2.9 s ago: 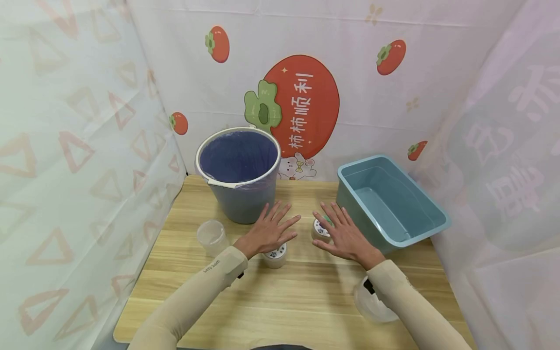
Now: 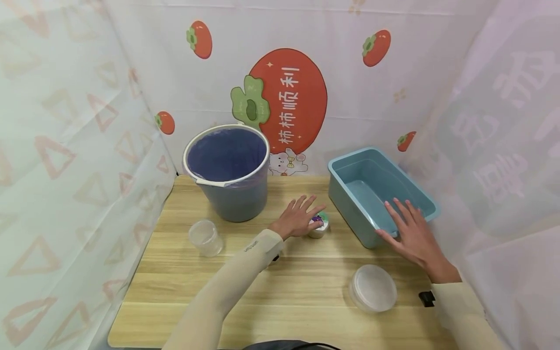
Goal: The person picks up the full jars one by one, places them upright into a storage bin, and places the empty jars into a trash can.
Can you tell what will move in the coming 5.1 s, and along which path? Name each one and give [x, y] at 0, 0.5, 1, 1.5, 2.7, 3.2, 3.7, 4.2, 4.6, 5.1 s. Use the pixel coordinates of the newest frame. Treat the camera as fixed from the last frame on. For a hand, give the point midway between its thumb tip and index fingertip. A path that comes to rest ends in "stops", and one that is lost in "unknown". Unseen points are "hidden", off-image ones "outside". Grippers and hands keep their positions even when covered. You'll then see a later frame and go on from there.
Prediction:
small filled jar with purple and green lid label: [318, 225] [318, 225] [318, 225] [320, 224] [320, 221] [324, 212] [334, 203] [338, 199] [345, 194] [362, 184]
left hand: [324, 215] [328, 217] [329, 222] [328, 224] [327, 221] [331, 214] [339, 207] [345, 203] [351, 197] [369, 188]
right hand: [384, 219] [392, 220] [396, 222] [395, 225] [394, 227] stops

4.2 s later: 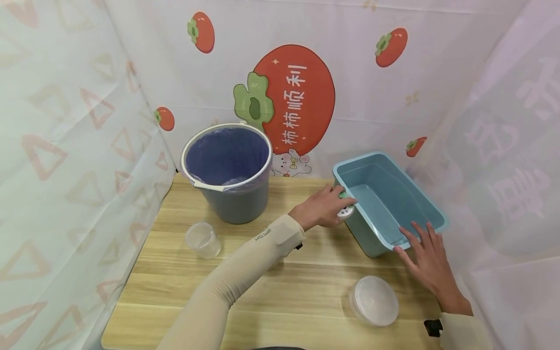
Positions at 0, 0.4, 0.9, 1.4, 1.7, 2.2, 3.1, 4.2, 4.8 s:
small filled jar with purple and green lid label: [344, 208] [351, 203] [370, 194] [387, 194] [389, 197] [387, 203] [386, 207] [382, 235] [382, 235]
left hand: [350, 211] [357, 206] [377, 198] [395, 197] [397, 201] [395, 207] [391, 207] [391, 207] [381, 202]

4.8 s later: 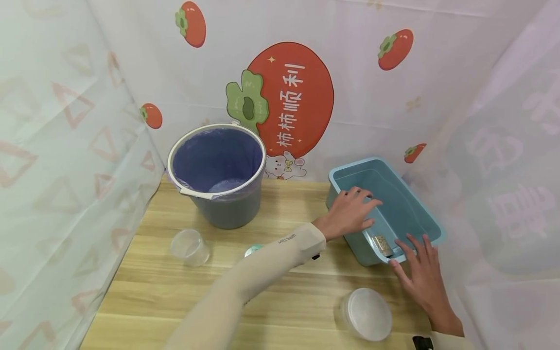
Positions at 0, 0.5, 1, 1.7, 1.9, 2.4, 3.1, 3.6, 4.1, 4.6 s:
wide clear empty plastic jar: [367, 314] [367, 314] [367, 314] [367, 314] [367, 314] [367, 314] [367, 314] [362, 312] [357, 307] [333, 281]
left hand: [380, 212] [359, 210] [341, 212] [312, 203] [298, 195] [232, 175] [197, 179] stops
right hand: [395, 252] [395, 252] [395, 252] [378, 263] [370, 270] [360, 289] [354, 308] [349, 313] [344, 306] [320, 279]

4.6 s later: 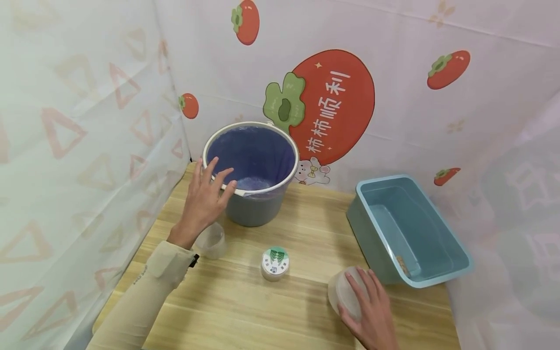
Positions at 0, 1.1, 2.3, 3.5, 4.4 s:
wide clear empty plastic jar: [350, 294] [340, 232] [310, 157] [269, 154] [271, 178]
right hand: [344, 291] [328, 231] [298, 155] [256, 148] [268, 163]

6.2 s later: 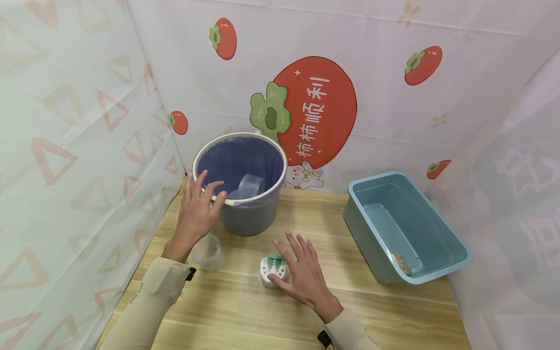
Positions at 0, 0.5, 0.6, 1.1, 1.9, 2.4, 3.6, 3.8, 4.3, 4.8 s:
small jar with white and green lid label: [273, 270] [273, 270] [273, 270] [273, 270] [278, 265] [283, 251] [286, 184] [282, 174] [268, 159] [258, 154]
right hand: [272, 260] [268, 273] [268, 275] [268, 277] [275, 270] [280, 255] [282, 188] [278, 177] [263, 159] [254, 154]

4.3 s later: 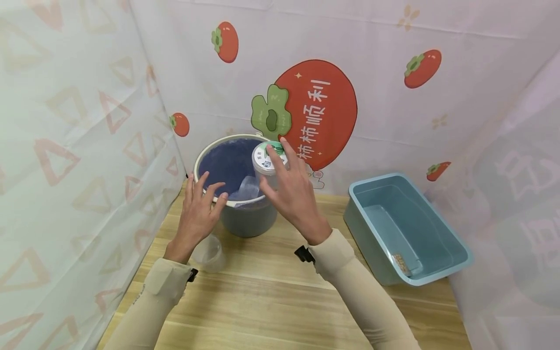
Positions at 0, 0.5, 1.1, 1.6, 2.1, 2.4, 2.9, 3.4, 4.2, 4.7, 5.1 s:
small jar with white and green lid label: [270, 160] [259, 156] [251, 163] hidden hidden hidden hidden hidden hidden hidden hidden
left hand: [223, 191] [223, 191] [223, 192] [223, 191] [224, 190] [224, 190] [218, 185] [205, 201] [209, 239] [210, 246] [213, 250]
right hand: [265, 161] [255, 156] [248, 164] [249, 171] [253, 181] [253, 186] stops

